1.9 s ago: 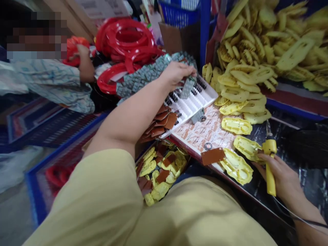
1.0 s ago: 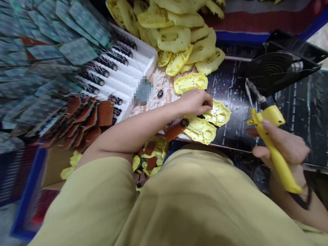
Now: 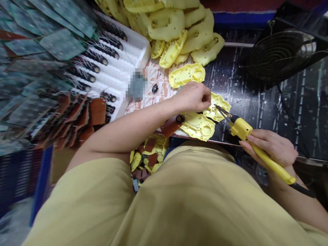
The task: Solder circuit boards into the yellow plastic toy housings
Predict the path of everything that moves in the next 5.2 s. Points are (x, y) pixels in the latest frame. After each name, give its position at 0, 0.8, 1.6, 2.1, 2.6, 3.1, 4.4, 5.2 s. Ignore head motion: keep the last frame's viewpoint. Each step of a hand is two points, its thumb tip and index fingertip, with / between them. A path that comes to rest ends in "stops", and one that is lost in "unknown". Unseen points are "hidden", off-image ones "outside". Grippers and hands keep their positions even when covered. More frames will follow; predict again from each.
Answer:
yellow soldering gun: (249, 137) (259, 142) (254, 143) (262, 118) (226, 95) (228, 72) (261, 112) (258, 110)
yellow plastic toy housing: (218, 108) (218, 108) (218, 108) (218, 108) (204, 108) (204, 110) stops
yellow plastic toy housing: (187, 75) (187, 75) (187, 75) (187, 75) (204, 76) (208, 83) (216, 88) (216, 88)
green and brown circuit board: hidden hidden (179, 92) (178, 92) (181, 106) stops
green and brown circuit board: (137, 86) (137, 86) (137, 86) (137, 86) (137, 86) (138, 87) (179, 79) (178, 79)
left hand: (205, 105)/(208, 107) (206, 104)/(209, 104) (205, 107)/(207, 109) (206, 108)/(208, 107) (191, 81)/(197, 82) (141, 68)/(134, 63) (204, 89)/(207, 91) (204, 90)/(208, 91)
right hand: (239, 141)/(244, 141) (248, 142)/(260, 132) (244, 145)/(245, 145) (241, 130)/(243, 118) (218, 108)/(216, 104) (216, 86)/(215, 81) (250, 115)/(256, 112) (247, 115)/(254, 115)

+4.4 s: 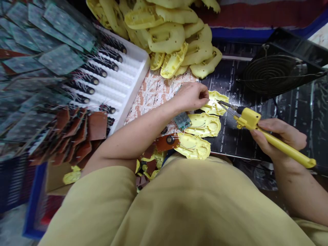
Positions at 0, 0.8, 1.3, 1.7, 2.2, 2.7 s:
yellow soldering gun: (259, 127) (256, 124) (263, 128) (264, 131) (252, 132) (265, 133)
right hand: (248, 129)/(254, 127) (245, 128)/(252, 128) (248, 129)/(258, 122) (249, 132)/(267, 117) (238, 134)/(249, 139) (248, 130)/(256, 135)

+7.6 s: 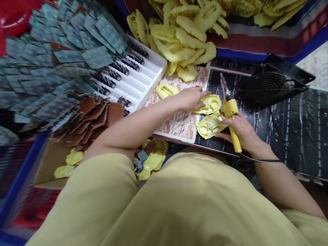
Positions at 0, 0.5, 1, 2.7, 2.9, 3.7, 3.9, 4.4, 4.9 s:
yellow soldering gun: (231, 116) (227, 130) (245, 129) (231, 127) (231, 128) (271, 161) (255, 156) (249, 148) (253, 148)
yellow plastic toy housing: (211, 125) (212, 129) (224, 128) (209, 130) stops
yellow plastic toy housing: (167, 91) (167, 91) (178, 92) (196, 90) stops
green and brown circuit board: hidden hidden hidden (103, 111) (146, 103) hidden hidden hidden hidden
left hand: (201, 104)/(209, 93) (203, 106)/(206, 97) (171, 95)/(179, 86) (115, 76)/(116, 84) (134, 65)/(130, 74) (202, 123)/(205, 124) stops
right hand: (216, 134)/(219, 125) (217, 141)/(217, 138) (231, 137)/(228, 134) (220, 138)/(219, 126) (217, 137)/(216, 130) (258, 159)/(273, 146) (243, 155)/(255, 150) (238, 151)/(245, 152) (243, 149)/(253, 141)

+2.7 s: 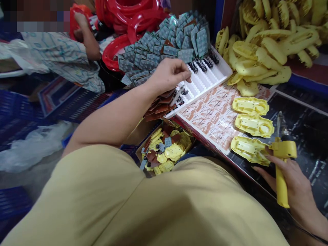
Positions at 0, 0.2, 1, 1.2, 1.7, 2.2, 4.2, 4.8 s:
yellow soldering gun: (281, 159) (281, 160) outside (307, 207) (299, 194) (305, 197) hidden (280, 130)
green and brown circuit board: (177, 94) (212, 100) hidden hidden hidden hidden (223, 136) (223, 136)
left hand: (196, 72)/(191, 78) (217, 68)/(209, 74) (242, 139)/(243, 142) (242, 138)/(244, 141) (242, 138)/(243, 141) (243, 139)/(243, 142) (227, 122)/(229, 126) (179, 69)/(179, 73)
right hand: (258, 163)/(268, 151) (255, 160)/(260, 153) (310, 214)/outside (285, 198)/(312, 200) (279, 189)/(291, 195) (287, 191)/(310, 189) unknown

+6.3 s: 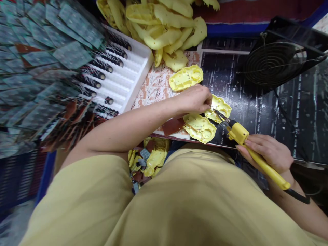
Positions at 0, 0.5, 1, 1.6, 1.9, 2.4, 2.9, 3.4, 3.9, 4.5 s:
yellow soldering gun: (246, 142) (249, 142) (260, 139) (256, 139) (255, 139) (260, 139) (270, 134) (238, 103) (230, 74) (223, 63)
yellow plastic toy housing: (219, 109) (219, 109) (219, 109) (219, 109) (219, 109) (219, 109) (219, 109) (212, 108) (212, 112) (212, 112)
yellow plastic toy housing: (186, 77) (186, 77) (186, 77) (186, 77) (186, 77) (186, 77) (186, 77) (205, 84) (202, 84) (199, 86)
left hand: (204, 107)/(207, 109) (205, 107)/(207, 108) (205, 107)/(207, 109) (208, 106)/(211, 108) (207, 106)/(210, 107) (208, 106)/(211, 108) (203, 93)/(206, 89) (182, 78)/(194, 78) (106, 99)/(106, 94) (134, 45)/(142, 54)
right hand: (237, 143)/(242, 146) (238, 143)/(245, 146) (249, 140)/(259, 133) (246, 140)/(253, 140) (241, 140)/(249, 141) (250, 139)/(258, 144) (249, 137)/(261, 125) (226, 113)/(224, 107) (215, 91)/(217, 83) (200, 91)/(209, 77)

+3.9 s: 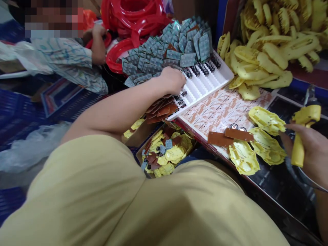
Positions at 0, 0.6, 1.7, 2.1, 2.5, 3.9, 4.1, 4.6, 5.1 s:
yellow soldering gun: (302, 126) (306, 116) (320, 150) (310, 143) (292, 125) (323, 174) (324, 173) (313, 176) (315, 176)
yellow plastic toy housing: (267, 120) (269, 121) (287, 129) (287, 129) (270, 127) (272, 131) stops
green and brown circuit board: hidden (217, 96) (274, 140) (258, 125) hidden hidden hidden hidden hidden
left hand: (182, 92)/(183, 89) (235, 73)/(235, 79) (269, 133)/(271, 137) (281, 97)/(272, 105) (264, 120)/(269, 122) (260, 123)/(261, 125) (260, 123)/(262, 126) stops
right hand: (277, 132)/(280, 127) (267, 126)/(280, 119) (277, 149)/(291, 145) (271, 144)/(283, 138) (269, 130)/(273, 124) (307, 169)/(316, 170) (306, 170)/outside (293, 170)/(306, 170) (299, 172)/(305, 177)

